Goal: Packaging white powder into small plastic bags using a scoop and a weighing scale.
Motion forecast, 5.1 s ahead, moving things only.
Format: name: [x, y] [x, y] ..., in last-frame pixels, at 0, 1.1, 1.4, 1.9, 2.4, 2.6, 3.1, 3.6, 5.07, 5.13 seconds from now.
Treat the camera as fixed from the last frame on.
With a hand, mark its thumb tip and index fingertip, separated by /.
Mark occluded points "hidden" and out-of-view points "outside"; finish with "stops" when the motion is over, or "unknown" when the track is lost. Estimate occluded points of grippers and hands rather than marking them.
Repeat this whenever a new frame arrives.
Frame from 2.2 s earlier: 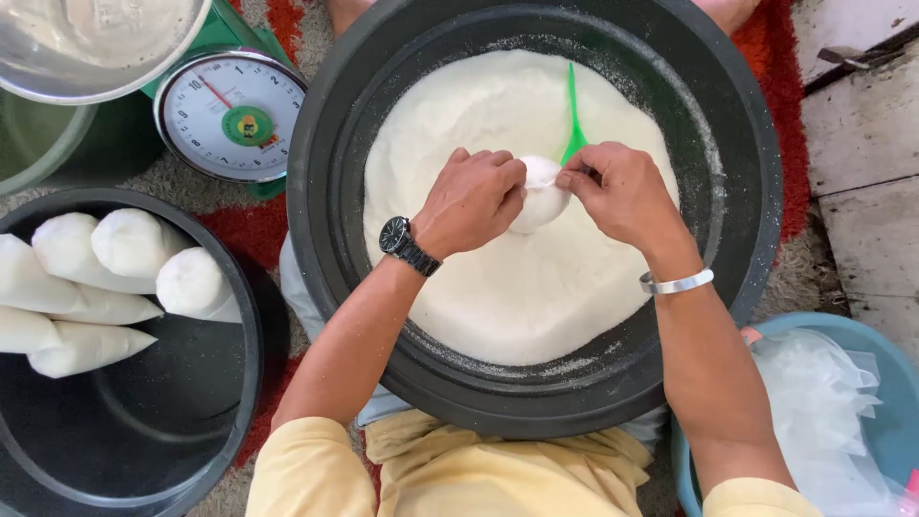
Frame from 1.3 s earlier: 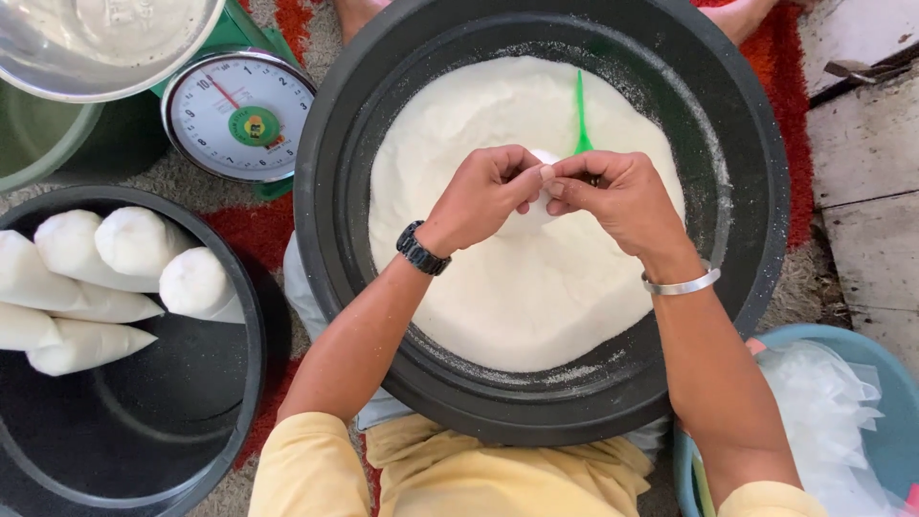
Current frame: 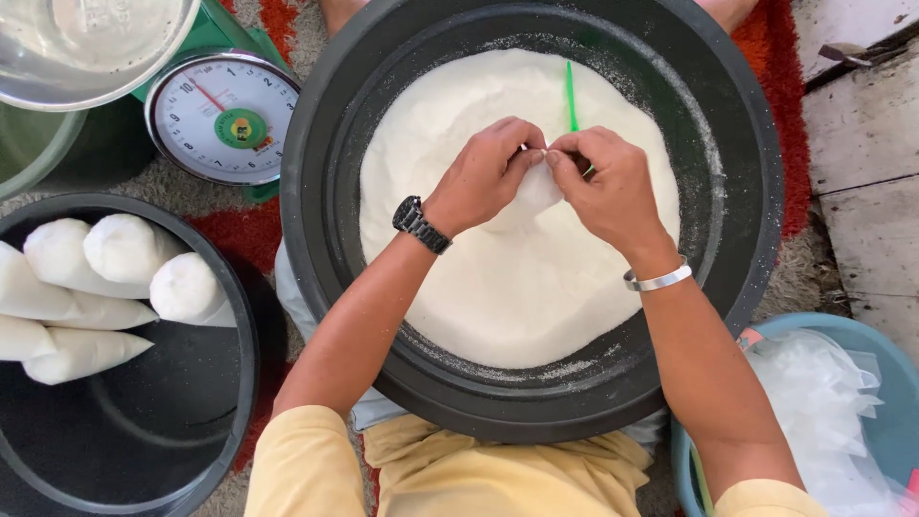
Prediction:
filled plastic bag of white powder: [534, 187] [544, 173] [549, 175] [549, 174] [541, 181] [533, 166] [498, 153] [496, 152] [61, 323] [77, 316]
left hand: [532, 151]/[539, 154] [529, 159]/[528, 160] [528, 158]/[528, 160] [525, 160]/[527, 161] [547, 217]/[547, 131] [547, 204]/[537, 116] [516, 182]/[451, 56] [513, 201]/[452, 74] [102, 311]/outside [112, 308]/[5, 329]
right hand: [553, 149]/[552, 148] [558, 154]/[556, 160] [563, 163]/[563, 175] [563, 162]/[563, 171] [558, 163]/[561, 170] [606, 116]/[598, 130] [536, 158]/[521, 159] [521, 164]/[486, 147] [513, 159]/[510, 159] [516, 158]/[513, 158]

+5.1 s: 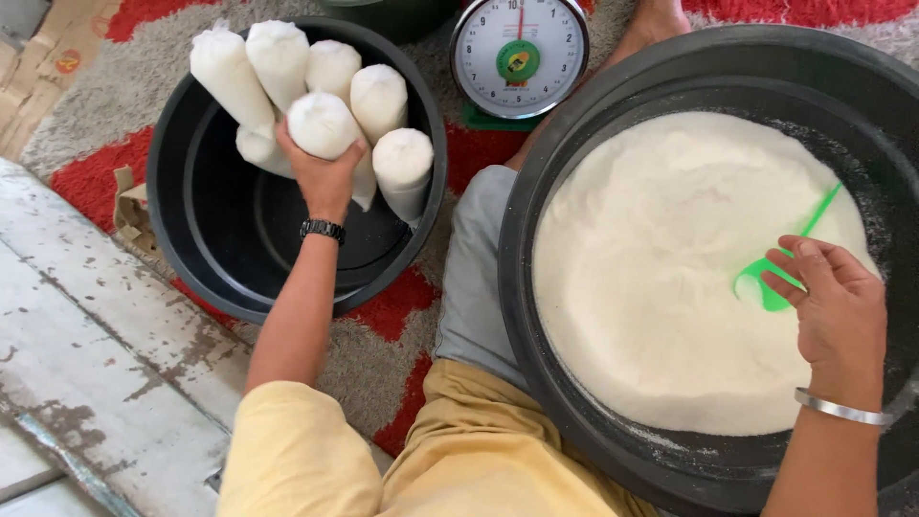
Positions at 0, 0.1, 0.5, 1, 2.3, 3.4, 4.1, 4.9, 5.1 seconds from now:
filled plastic bag of white powder: [330, 136] [340, 138] [362, 148] [413, 174] stops
clear plastic bag: hidden hidden hidden hidden [882, 331] [760, 177] [789, 251] [783, 248] [777, 253]
left hand: [363, 146]/[293, 112] [368, 149]/[302, 116] [379, 176]/[341, 117] [384, 180]/[356, 134] [728, 299]/[756, 231] [726, 119]/[738, 79] [784, 238]/[825, 240] [753, 226]/[790, 226] [727, 231]/[752, 238]
right hand: [809, 245]/[798, 242] [812, 245]/[802, 243] [817, 245]/[805, 242] outside outside [861, 261]/[836, 266] [820, 251]/[808, 253] [813, 255]/[811, 250] [799, 262]/[815, 253]

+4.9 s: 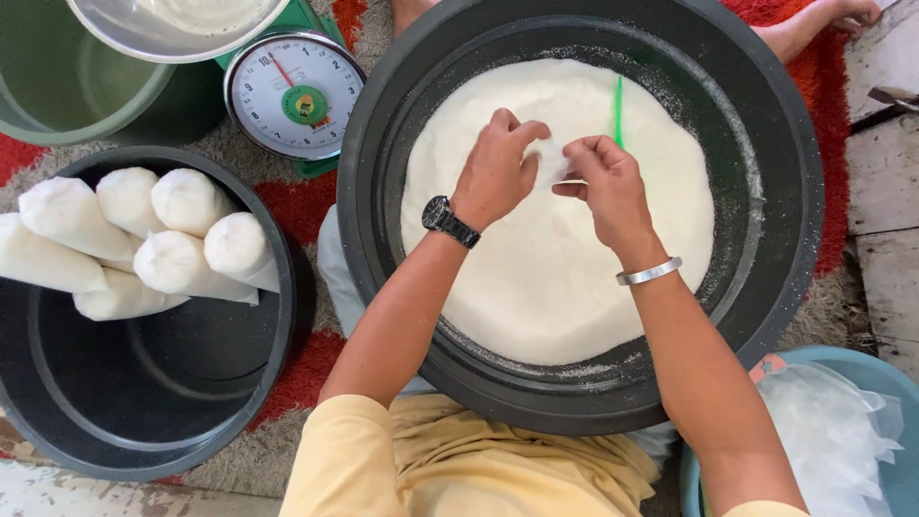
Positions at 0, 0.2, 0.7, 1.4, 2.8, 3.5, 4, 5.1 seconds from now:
clear plastic bag: [550, 162] [554, 167] [552, 150] [520, 125] [537, 138] [540, 141] [548, 141] [535, 146]
green plastic scoop: [619, 126] [619, 126] [619, 126] [621, 147] [549, 188] [669, 124] [657, 123] [625, 132]
left hand: [519, 155]/[543, 142] [509, 168]/[530, 163] [524, 163]/[541, 143] [492, 157]/[496, 106] [511, 175]/[517, 127] [519, 176]/[522, 147] [544, 178]/[555, 135] [525, 177]/[532, 124]
right hand: [573, 157]/[571, 153] [572, 166]/[580, 153] [555, 161]/[558, 157] [604, 159]/[624, 139] [536, 210]/[534, 209] [671, 120]/[669, 111] [645, 122]/[648, 111] [603, 135]/[610, 119]

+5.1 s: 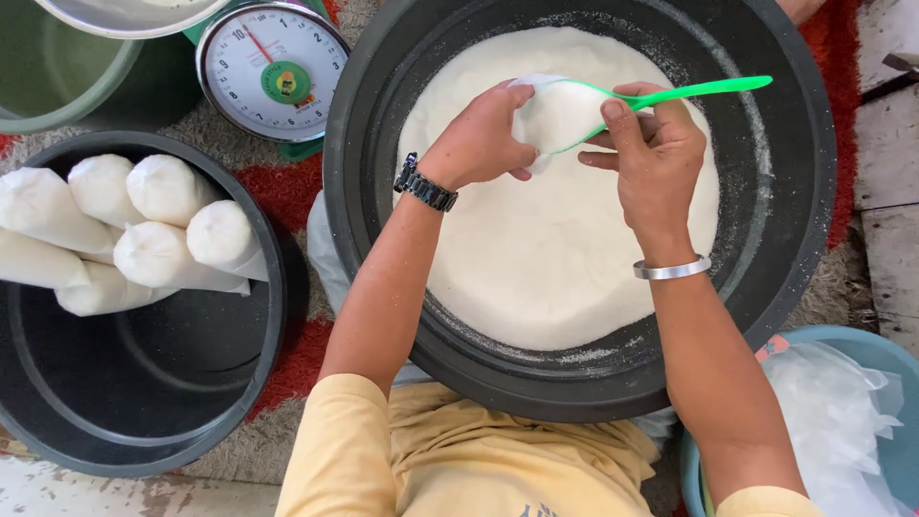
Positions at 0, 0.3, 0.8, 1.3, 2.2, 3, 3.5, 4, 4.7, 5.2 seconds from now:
clear plastic bag: [534, 122] [536, 122] [533, 121] [535, 123] [532, 126] [516, 119] [529, 108] [531, 107] [523, 107] [512, 114]
green plastic scoop: [632, 103] [632, 105] [627, 105] [623, 111] [615, 118] [606, 131] [664, 101] [589, 153] [626, 124] [649, 77]
left hand: [524, 155]/[531, 98] [526, 158]/[528, 99] [527, 158]/[528, 97] [525, 161]/[527, 101] [523, 165]/[528, 102] [513, 155]/[527, 93] [513, 149]/[517, 80] [516, 149]/[520, 78] [507, 151]/[509, 80] [513, 155]/[514, 83]
right hand: [607, 108]/[615, 90] [604, 111]/[612, 92] [599, 112]/[610, 96] [595, 117]/[605, 99] [586, 123]/[597, 108] [577, 137]/[594, 109] [652, 100]/[657, 88] [571, 163]/[568, 163] [623, 121]/[618, 122] [651, 69]/[646, 64]

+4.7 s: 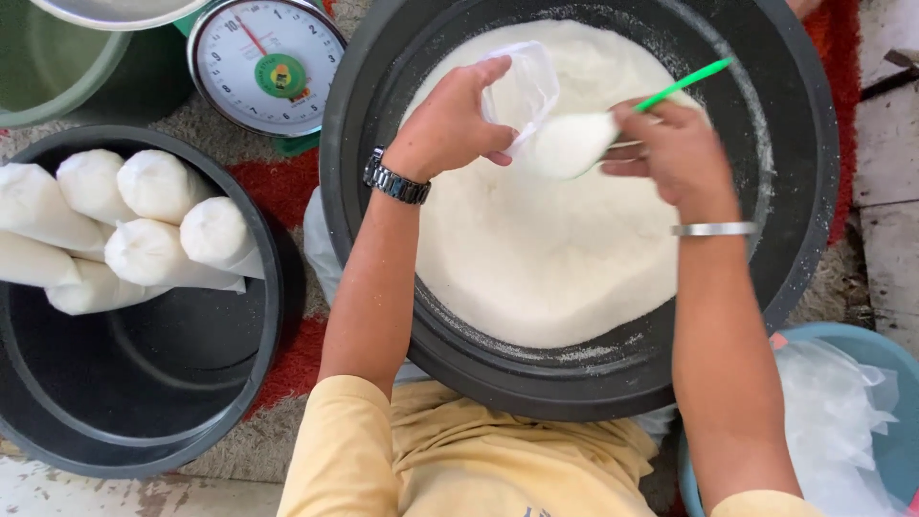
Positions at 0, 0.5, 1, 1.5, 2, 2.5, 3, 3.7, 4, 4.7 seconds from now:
green plastic scoop: [625, 115] [649, 65] [620, 75] [621, 78] [621, 78] [616, 82] stops
right hand: [622, 112]/[617, 112] [652, 57]/[646, 52] [605, 73]/[605, 63] [600, 77]/[602, 68] [595, 80]/[600, 70] [589, 84]/[594, 75] [586, 85]/[593, 75] stops

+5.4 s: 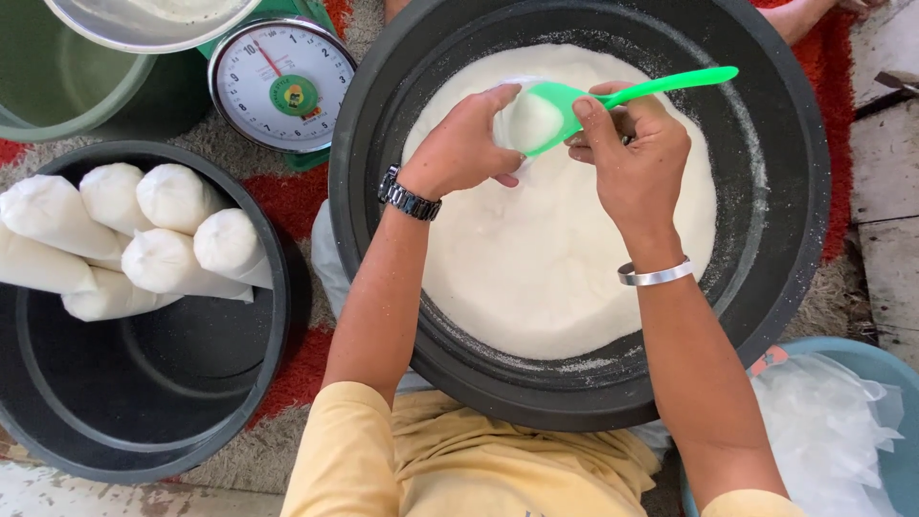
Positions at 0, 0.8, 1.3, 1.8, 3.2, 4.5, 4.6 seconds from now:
green plastic scoop: [606, 101] [602, 103] [597, 117] [683, 83] [612, 144] [614, 97] [617, 95]
left hand: [513, 164]/[526, 97] [514, 161]/[524, 94] [514, 162]/[523, 90] [512, 159]/[510, 88] [509, 159]/[511, 85] stops
right hand: [580, 106]/[589, 95] [573, 109]/[587, 93] [565, 121]/[580, 92] [666, 86]/[672, 70] [608, 145]/[602, 142] [598, 97]/[602, 86] [599, 96]/[603, 84]

